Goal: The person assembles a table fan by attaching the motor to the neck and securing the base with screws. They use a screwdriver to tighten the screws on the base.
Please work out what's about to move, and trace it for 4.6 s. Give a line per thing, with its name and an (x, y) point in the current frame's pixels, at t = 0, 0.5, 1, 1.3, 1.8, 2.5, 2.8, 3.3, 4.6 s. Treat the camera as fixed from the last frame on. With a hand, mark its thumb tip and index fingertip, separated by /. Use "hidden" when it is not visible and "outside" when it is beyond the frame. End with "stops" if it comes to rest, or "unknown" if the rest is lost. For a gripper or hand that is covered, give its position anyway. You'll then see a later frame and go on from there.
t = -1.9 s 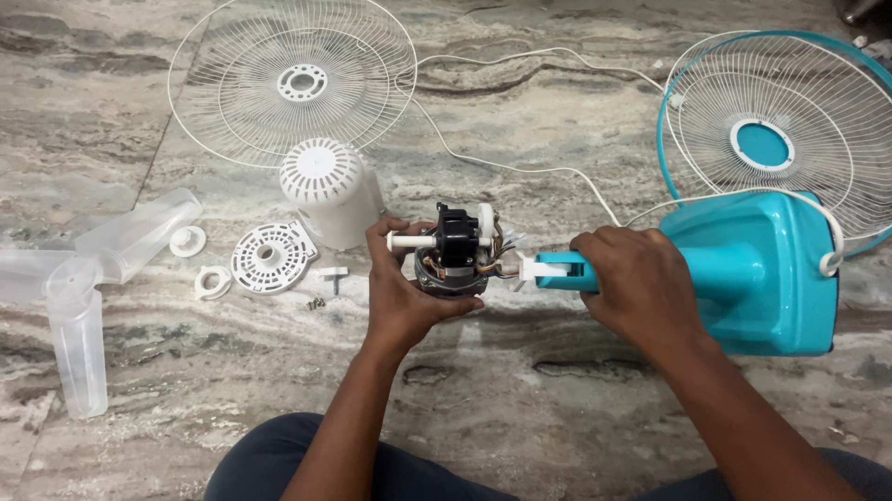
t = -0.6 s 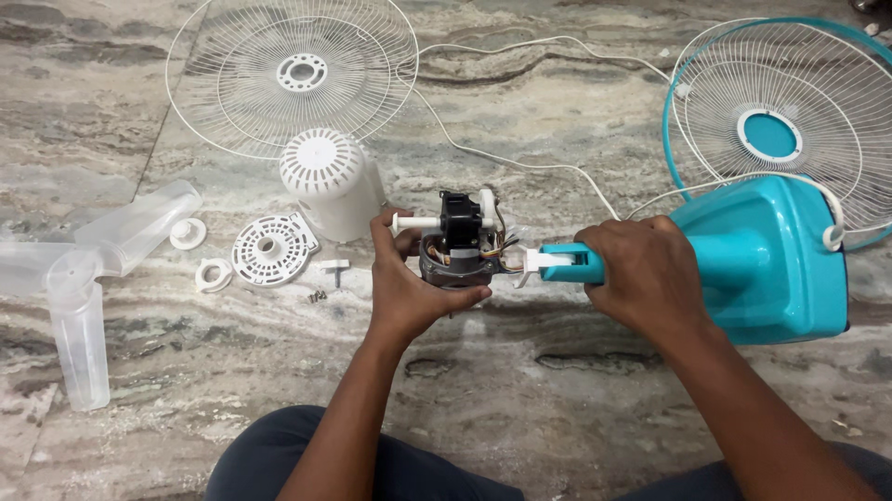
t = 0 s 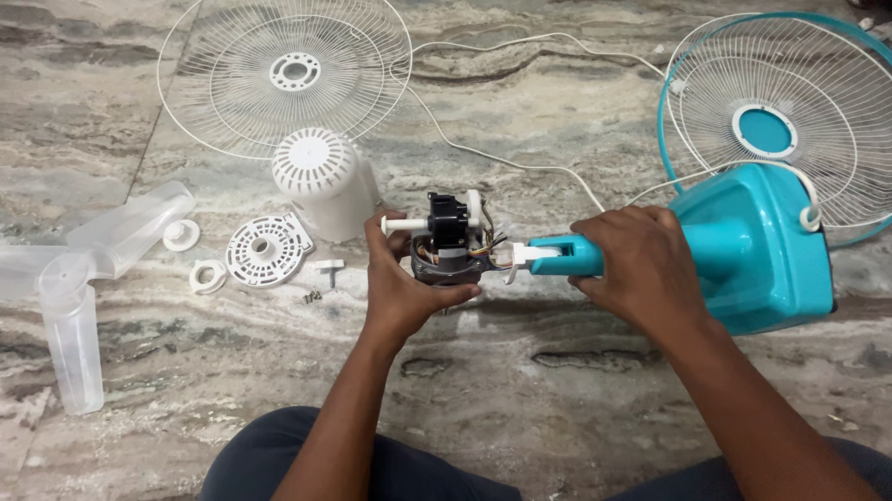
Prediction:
teal fan stand with motor: (700, 252) (692, 234) (714, 270) (707, 249) (700, 234) (703, 248) (697, 244) (682, 236) (667, 251)
left hand: (479, 288)/(399, 213) (476, 283)/(387, 218) (486, 297)/(429, 212) (484, 280)/(439, 208) (457, 259)/(443, 211) (480, 288)/(434, 207) (477, 286)/(434, 240) (464, 292)/(429, 245) (456, 301)/(431, 250)
right hand: (576, 282)/(574, 233) (576, 276)/(580, 215) (599, 301)/(586, 243) (605, 271)/(574, 229) (604, 254)/(576, 219) (595, 274)/(580, 219) (590, 278)/(571, 231) (571, 278)/(577, 220) (569, 290)/(590, 237)

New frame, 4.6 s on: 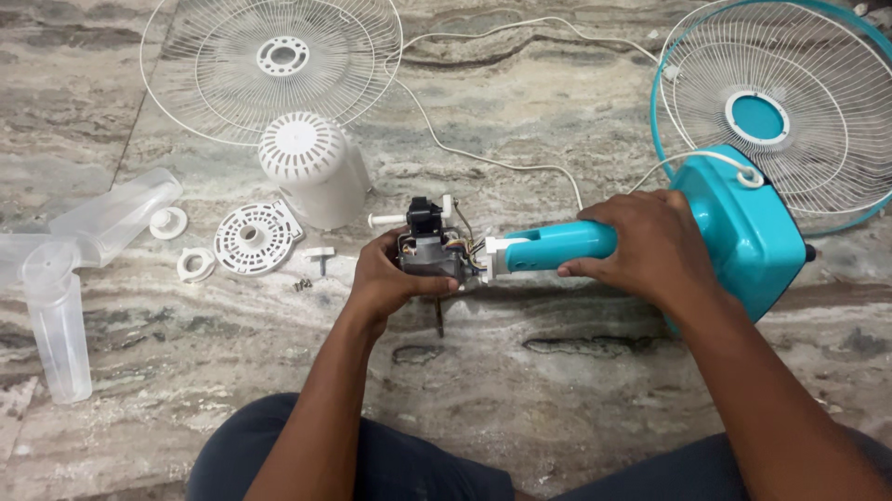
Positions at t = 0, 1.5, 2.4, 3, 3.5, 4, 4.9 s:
teal fan stand with motor: (662, 237) (640, 219) (653, 234) (642, 255) (639, 265) (648, 268) (608, 231)
left hand: (452, 288)/(428, 237) (454, 286)/(432, 252) (456, 293)/(427, 246) (450, 277)/(409, 238) (447, 263)/(405, 233) (443, 285)/(390, 252) (469, 304)/(445, 263)
right hand: (565, 276)/(586, 223) (735, 174)/(786, 145) (704, 227)/(739, 154) (693, 241)/(714, 187) (687, 245)/(707, 199) (692, 242)/(717, 201) (716, 184)/(694, 225)

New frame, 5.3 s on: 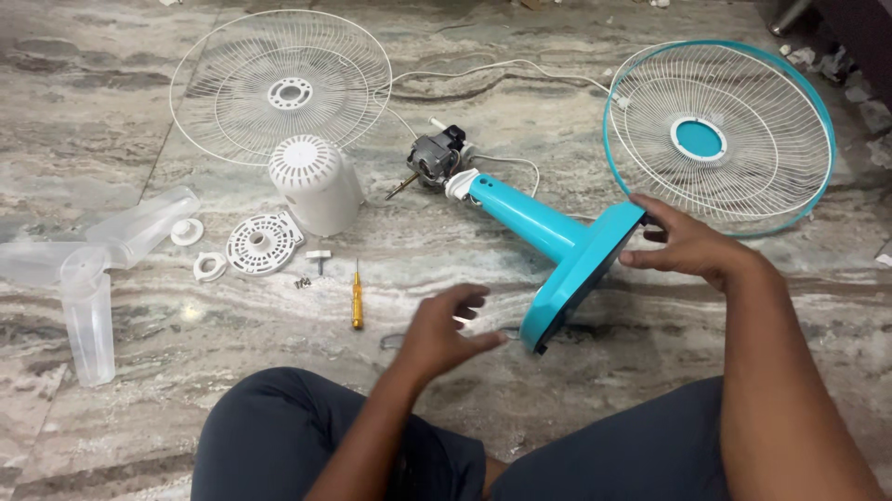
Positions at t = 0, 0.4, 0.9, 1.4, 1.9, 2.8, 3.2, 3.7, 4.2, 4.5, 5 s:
teal fan stand with motor: (555, 237) (550, 239) (493, 219) (473, 203) (465, 193) (465, 187) (466, 187) (470, 187) (463, 182) stops
small black rubber foot: hidden hidden (410, 215) (410, 215) (410, 215) (410, 215) (410, 215) (410, 215) (399, 203) (393, 196) (395, 206)
left hand: (502, 339)/(483, 289) (530, 348)/(506, 287) (445, 297)/(440, 250) (409, 272)/(399, 229) (403, 249)/(394, 223) (406, 241)/(391, 213) (411, 239)/(391, 211) (422, 244)/(407, 206) (412, 240)/(404, 202) stops
right hand: (621, 255)/(632, 202) (607, 264)/(612, 210) (544, 241)/(564, 203) (540, 224)/(546, 206) (533, 215)/(547, 204) (537, 198)/(545, 182) (537, 196)/(550, 192) (457, 231)/(468, 229) (408, 220)/(424, 218) (410, 223)/(421, 217) (408, 228)/(418, 226)

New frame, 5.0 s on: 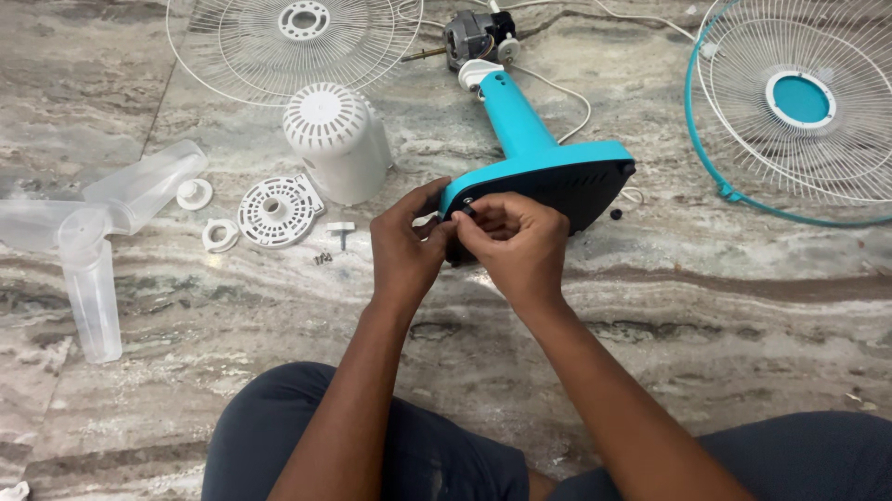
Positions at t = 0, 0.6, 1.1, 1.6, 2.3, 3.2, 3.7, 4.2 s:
small black rubber foot: (468, 212) (470, 210) (467, 227) (401, 236) (285, 274) (276, 275) (278, 276) hidden
left hand: (454, 221)/(446, 177) (459, 219)/(443, 175) (452, 223)/(445, 221) (404, 226)/(401, 217) (292, 267)/(284, 267) (279, 264)/(273, 264) (283, 268)/(273, 264) (285, 258)/(266, 259)
right hand: (458, 212)/(469, 208) (462, 212)/(474, 199) (456, 222)/(472, 207) (432, 249)/(452, 222) (422, 269)/(420, 252) (420, 273)/(414, 257) stops

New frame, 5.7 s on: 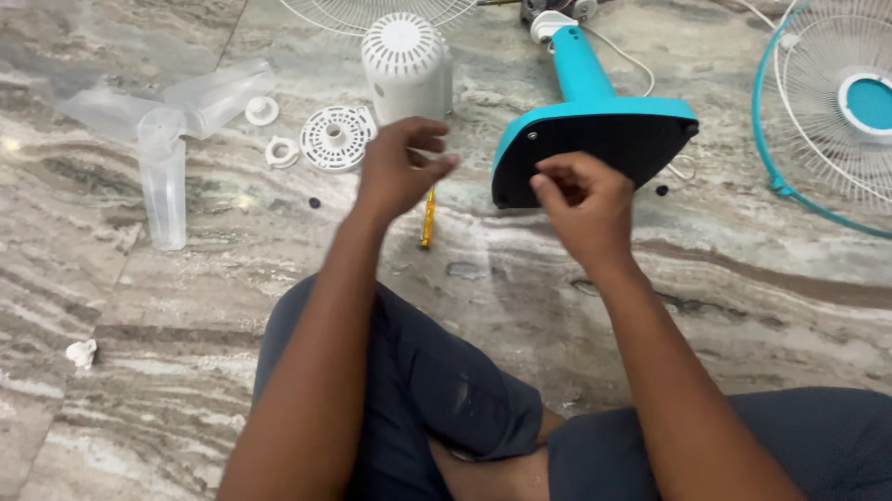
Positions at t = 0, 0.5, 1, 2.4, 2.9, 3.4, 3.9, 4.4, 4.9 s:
teal fan stand with motor: (590, 106) (606, 96) (602, 88) (597, 87) (601, 98) stops
small black rubber foot: (502, 205) (502, 205) hidden (500, 198) (509, 200) (493, 194) (487, 195) (338, 136) (282, 203)
left hand: (455, 161)/(443, 132) (509, 184)/(504, 129) (501, 186)/(503, 137) (501, 181)/(503, 134) (496, 185)/(483, 128) (489, 209)/(496, 183) (483, 206)/(486, 187) (341, 144)/(331, 128) (287, 211)/(273, 200)
right hand: (537, 176)/(541, 168) (542, 203)/(547, 199) (500, 202)/(508, 207) (502, 209)/(506, 200) (509, 206)/(513, 195) (497, 203)/(502, 196) (496, 204)/(495, 195) (478, 219)/(483, 207) (473, 226)/(475, 213)

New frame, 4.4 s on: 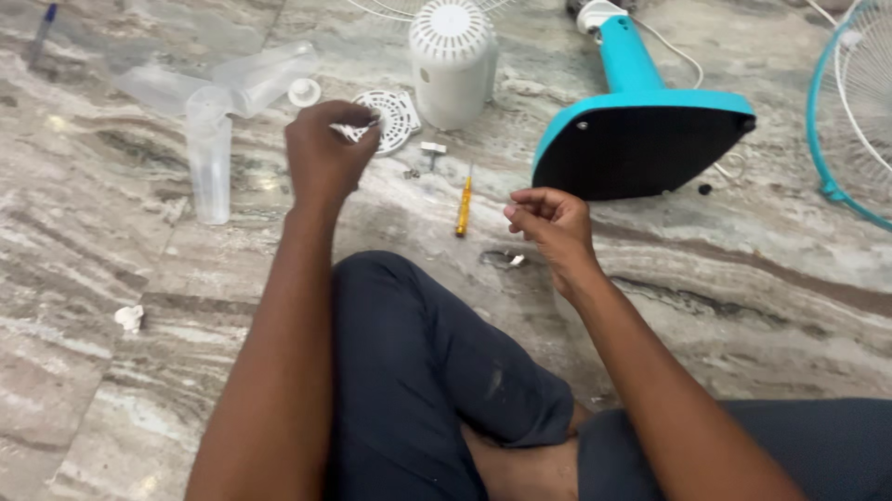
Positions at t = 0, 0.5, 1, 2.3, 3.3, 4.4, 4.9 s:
small black rubber foot: (375, 122) (314, 187) (337, 187) (351, 199) stops
left hand: (377, 131)/(368, 114) (319, 195)/(306, 184) (340, 194)/(328, 182) (549, 156)/(521, 94) (639, 136)/(660, 84) (707, 130)/(696, 122) (712, 133)/(710, 115)
right hand: (508, 211)/(513, 200) (502, 218)/(505, 205) (501, 218)/(503, 206) (578, 202)/(578, 197) (712, 133)/(723, 140) (709, 134)/(722, 141) (704, 139)/(716, 143)

